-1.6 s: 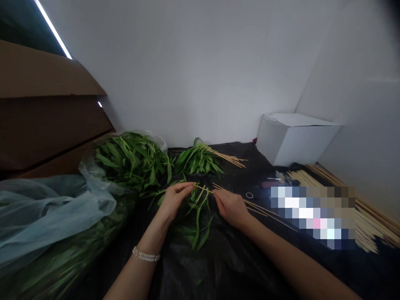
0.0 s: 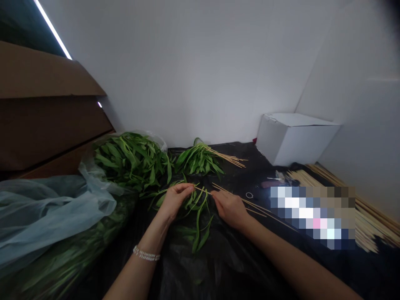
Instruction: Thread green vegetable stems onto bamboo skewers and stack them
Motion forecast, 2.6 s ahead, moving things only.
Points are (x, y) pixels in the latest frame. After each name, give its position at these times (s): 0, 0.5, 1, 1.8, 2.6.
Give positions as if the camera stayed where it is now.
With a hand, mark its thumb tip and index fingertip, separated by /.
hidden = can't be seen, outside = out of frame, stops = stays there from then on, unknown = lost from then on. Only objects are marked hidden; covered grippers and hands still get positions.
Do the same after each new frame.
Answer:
left hand: (196, 188)/(195, 187) (195, 187)/(193, 186) (196, 188)/(194, 187) (195, 190)/(195, 188) (188, 189)/(190, 187)

